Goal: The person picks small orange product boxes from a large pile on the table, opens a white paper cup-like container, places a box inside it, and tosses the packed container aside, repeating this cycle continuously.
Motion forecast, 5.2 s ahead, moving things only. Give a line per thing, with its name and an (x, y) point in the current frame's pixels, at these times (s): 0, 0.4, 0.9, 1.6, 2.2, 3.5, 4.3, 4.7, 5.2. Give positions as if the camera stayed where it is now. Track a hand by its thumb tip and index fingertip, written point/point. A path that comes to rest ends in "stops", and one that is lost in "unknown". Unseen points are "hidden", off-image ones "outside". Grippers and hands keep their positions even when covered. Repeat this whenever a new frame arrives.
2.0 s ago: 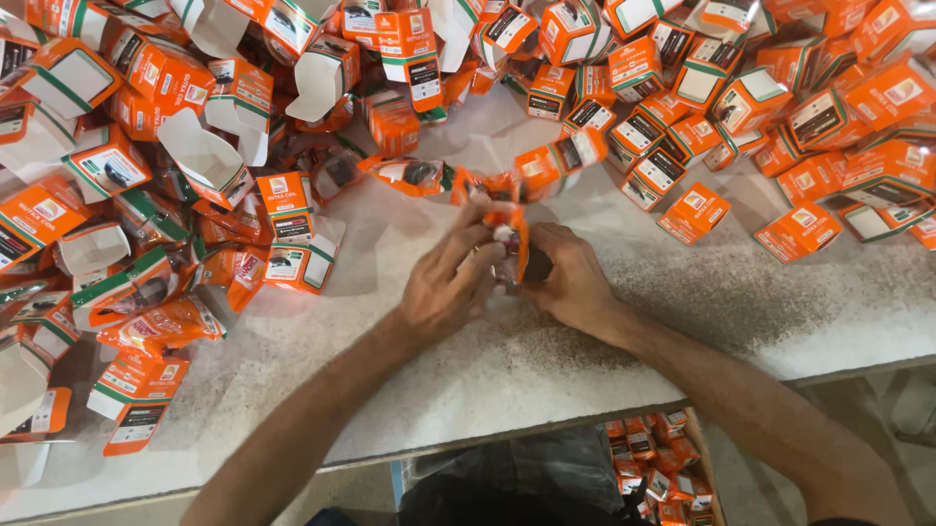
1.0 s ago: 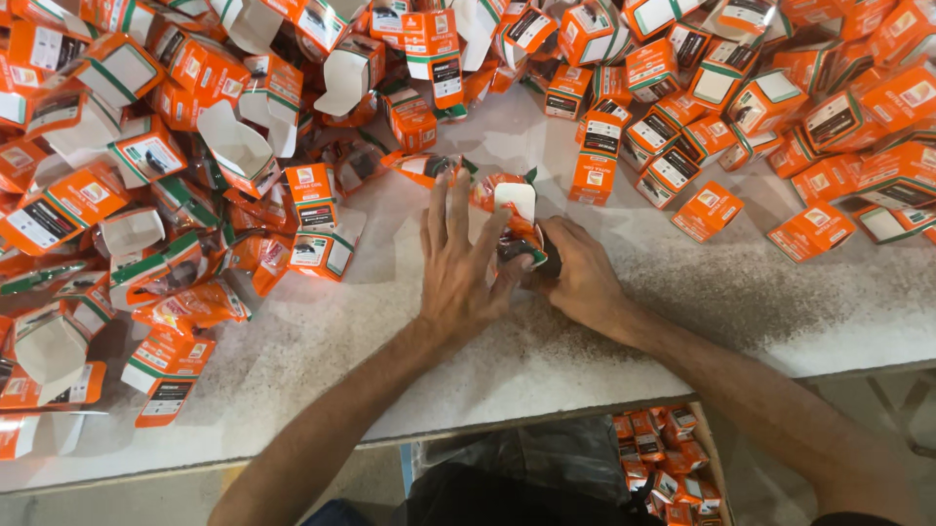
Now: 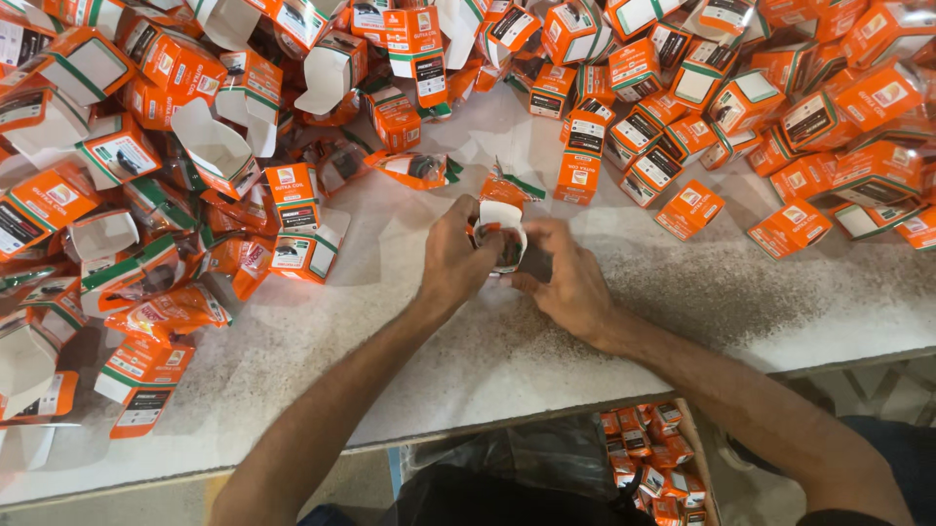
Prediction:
small orange carton: (505, 245) (494, 247) (507, 249) (771, 63) hidden hidden hidden hidden hidden
small orange carton: (579, 164) (579, 164) (579, 164) (582, 150) (570, 211) (509, 252) (497, 244) (496, 247) (503, 252)
orange plastic packet: (507, 190) (507, 190) (507, 190) (507, 190) (531, 133) (504, 249) (493, 237) hidden hidden
left hand: (499, 233)/(487, 218) (488, 239)/(493, 231) (495, 274)/(497, 246) (579, 196)/(577, 151) (495, 178)/(519, 142) (482, 286)/(505, 239) (496, 242)/(491, 229) (493, 238)/(487, 236) (492, 270)/(497, 248)
right hand: (504, 280)/(524, 222) (504, 283)/(506, 250) (509, 278)/(532, 241) (661, 163)/(726, 114) (551, 241)/(572, 192) (511, 285)/(517, 237) (509, 280)/(511, 228) (512, 279)/(507, 249) (518, 276)/(528, 238)

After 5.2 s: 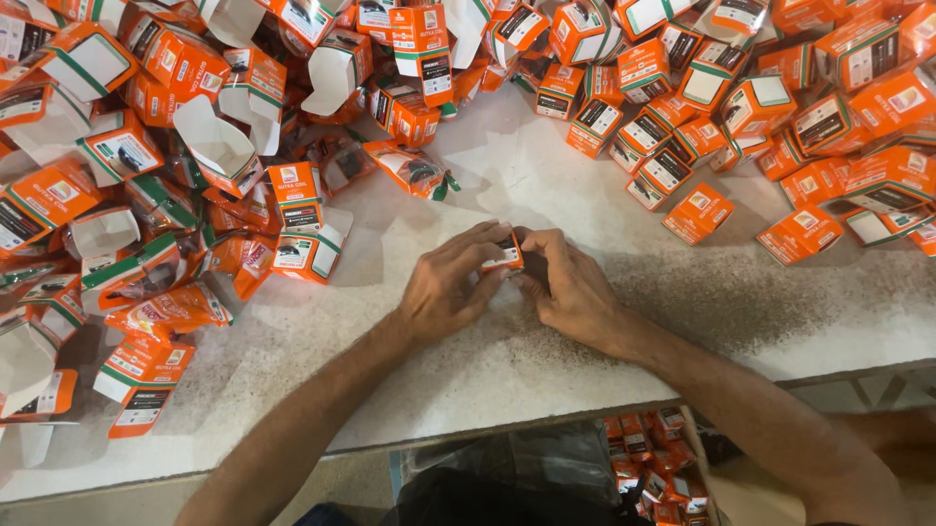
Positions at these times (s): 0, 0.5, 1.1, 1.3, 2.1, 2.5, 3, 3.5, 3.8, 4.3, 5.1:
small orange carton: (507, 256) (494, 288) (703, 118) stops
small orange carton: (310, 251) (310, 251) (386, 266) (521, 242) (524, 263) (519, 256) (507, 255) (500, 251) (511, 255) (504, 245) (735, 131)
small orange carton: (297, 194) (297, 194) (327, 210) (334, 211) (334, 211) (334, 211) (334, 211) (334, 211) (334, 211) (334, 211) (442, 237)
orange plastic packet: (412, 171) (412, 171) (412, 171) (412, 171) (510, 251) hidden hidden hidden hidden hidden hidden
left hand: (496, 275)/(502, 252) (505, 307)/(496, 292) (404, 262)/(372, 239) (501, 281)/(494, 209) (490, 281)/(508, 253) (513, 254)/(512, 242) (508, 238)/(492, 235) (495, 244)/(498, 233) (496, 277)/(501, 250) (473, 281)/(485, 253) (469, 248)/(454, 225)
right hand: (522, 280)/(533, 242) (520, 291)/(511, 263) (497, 289)/(480, 275) (524, 247)/(511, 219) (517, 285)/(515, 237) (511, 286)/(510, 233) (510, 284)/(517, 232) (513, 282)/(517, 253) (514, 281)/(529, 239) (528, 268)/(513, 251) (491, 278)/(518, 196)

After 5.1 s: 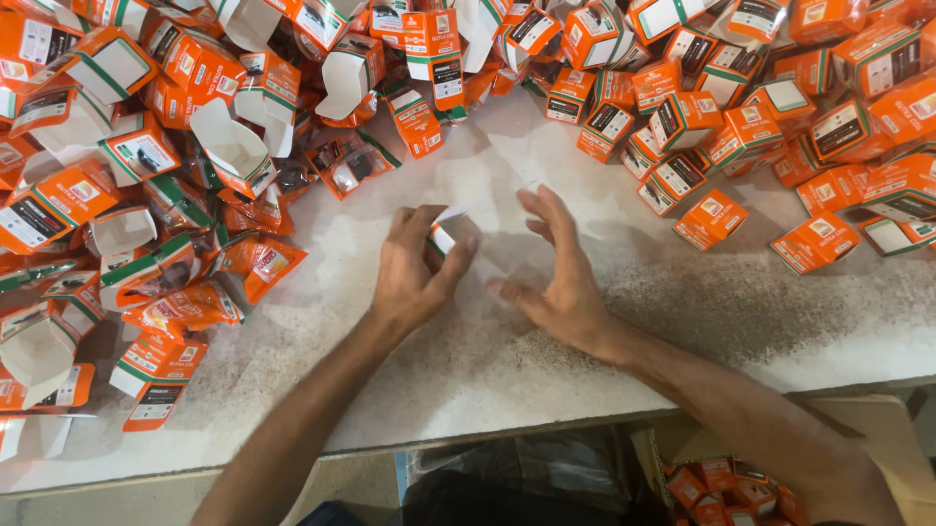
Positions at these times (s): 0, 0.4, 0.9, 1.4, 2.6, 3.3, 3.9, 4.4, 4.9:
small orange carton: (448, 241) (494, 260) (515, 265) (503, 265) (499, 271) (503, 276) (797, 43) stops
small orange carton: (348, 80) (348, 80) (348, 80) (348, 80) (348, 80) (348, 80) (504, 233) (510, 256) (517, 264)
orange plastic packet: (355, 165) (358, 149) (477, 286) (499, 269) hidden hidden hidden hidden hidden
orange plastic packet: hidden hidden hidden hidden hidden hidden (357, 113) (394, 163) (501, 264)
left hand: (475, 252)/(461, 229) (378, 176)/(365, 142) (463, 293)/(466, 276) (494, 264)/(486, 252) (495, 297)/(493, 265) (481, 301)/(500, 278) (449, 208)/(465, 187) (402, 166)/(406, 143) (488, 286)/(496, 257)
right hand: (496, 283)/(525, 202) (493, 288)/(503, 231) (495, 295)/(501, 252) (499, 298)/(501, 245) (504, 296)/(525, 254) (512, 294)/(506, 269) (506, 269)/(533, 188) (501, 291)/(504, 236) (502, 295)/(503, 247)

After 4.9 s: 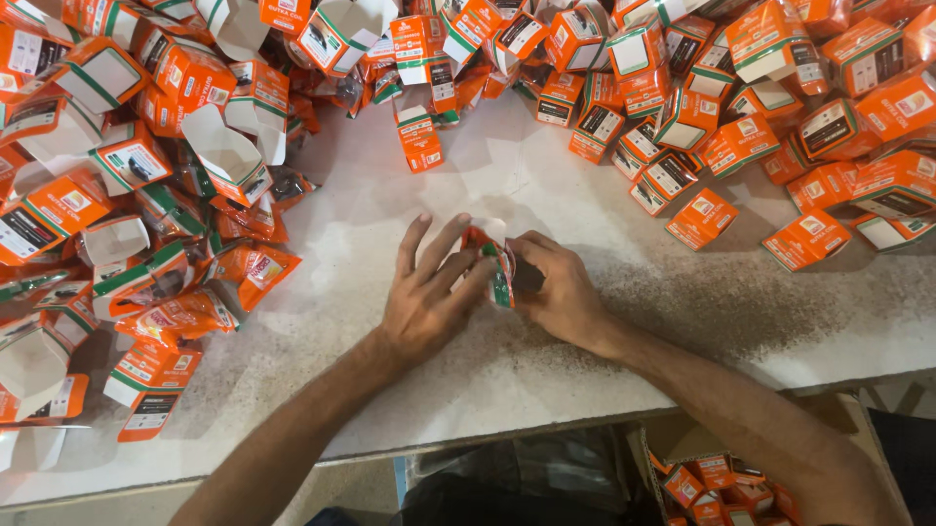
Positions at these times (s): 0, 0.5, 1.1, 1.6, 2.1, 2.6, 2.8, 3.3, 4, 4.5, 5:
small orange carton: (509, 266) (492, 257) (489, 263) (500, 269) (618, 128) hidden hidden hidden hidden hidden hidden
small orange carton: (420, 139) (420, 139) (420, 139) (420, 139) (420, 139) (549, 212) (533, 220) (525, 237) (514, 268) (515, 265) (493, 272)
small orange carton: (424, 58) (424, 58) (424, 58) (424, 58) (424, 58) (443, 138) (440, 65) (437, 130) (420, 167) stops
orange plastic packet: hidden hidden hidden hidden hidden hidden (471, 112) (456, 184) (452, 283) (505, 266) hidden
left hand: (483, 288)/(490, 259) (498, 248)/(478, 239) (480, 258)/(475, 235) (487, 288)/(490, 268) (458, 216)/(433, 172) (488, 207)/(489, 196) (489, 122)/(458, 66) (454, 214)/(447, 186) (447, 294)/(447, 266) (501, 279)/(491, 259) (486, 267)/(488, 258)
right hand: (496, 297)/(496, 249) (495, 300)/(511, 238) (498, 294)/(500, 260) (498, 293)/(515, 254) (555, 205)/(602, 151) (540, 227)/(538, 197) (523, 242)/(547, 191) (515, 265)/(530, 218) (500, 300)/(507, 254) (507, 300)/(511, 245) (505, 299)/(503, 257)

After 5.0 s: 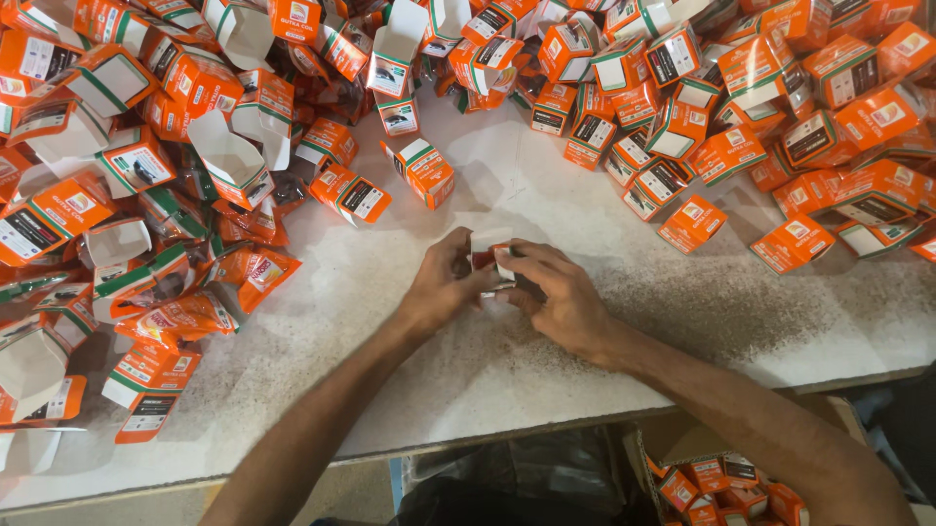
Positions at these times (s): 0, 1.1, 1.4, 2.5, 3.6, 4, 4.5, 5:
small orange carton: (493, 270) (500, 267) (662, 96) hidden hidden hidden hidden hidden
small orange carton: (423, 171) (423, 171) (430, 175) (512, 253) (494, 255) (494, 261) (499, 263) (479, 273)
orange plastic packet: hidden hidden hidden (450, 266) (488, 258) hidden hidden hidden
left hand: (485, 267)/(487, 259) (488, 299)/(498, 272) (450, 197)/(424, 137) (459, 264)/(448, 227) (480, 262)/(494, 246) (488, 257)/(490, 234) (492, 286)/(499, 264) (467, 259)/(482, 252)
right hand: (503, 299)/(502, 258) (513, 282)/(514, 272) (564, 210)/(617, 159) (505, 285)/(516, 233) (501, 293)/(496, 245) (502, 293)/(509, 270) (501, 291)/(521, 254) (493, 317)/(507, 228)

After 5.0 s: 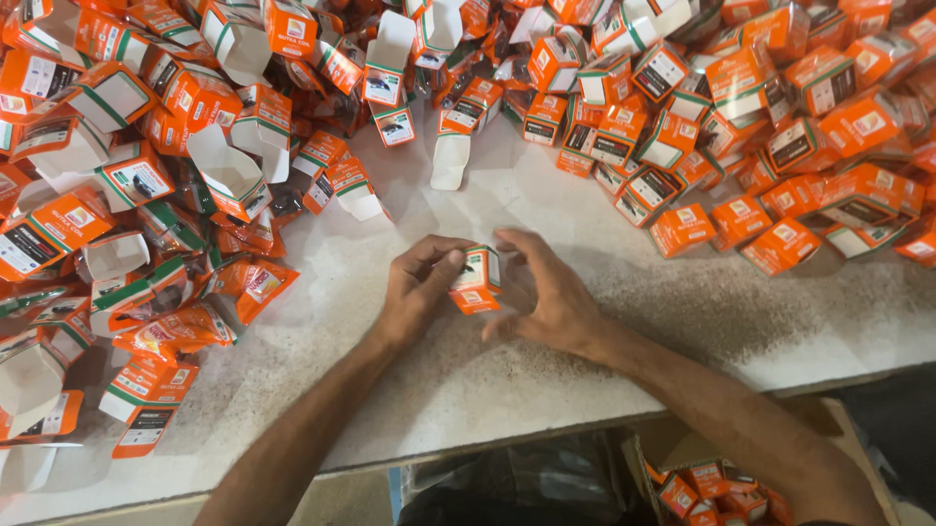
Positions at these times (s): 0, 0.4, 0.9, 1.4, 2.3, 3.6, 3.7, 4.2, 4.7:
small orange carton: (477, 279) (489, 271) (498, 273) (678, 77) hidden hidden hidden hidden hidden
small orange carton: (464, 124) (464, 124) (464, 124) (464, 124) (484, 250) (495, 275) (492, 276) (495, 284) (478, 275)
orange plastic packet: hidden hidden hidden hidden hidden (377, 256) (404, 265) (482, 291) (480, 274)
left hand: (464, 266)/(479, 259) (458, 272)/(464, 255) (488, 289)/(489, 273) (479, 172)/(435, 125) (261, 228)/(173, 218) (388, 273)/(379, 235) (416, 285)/(397, 252) (483, 305)/(491, 273) (478, 269)/(467, 259)
right hand: (490, 322)/(503, 234) (497, 299)/(490, 252) (508, 285)/(503, 240) (573, 172)/(627, 113) (488, 276)/(491, 225) (494, 305)/(500, 257) (493, 308)/(501, 261) (505, 310)/(497, 261) (491, 309)/(500, 255)

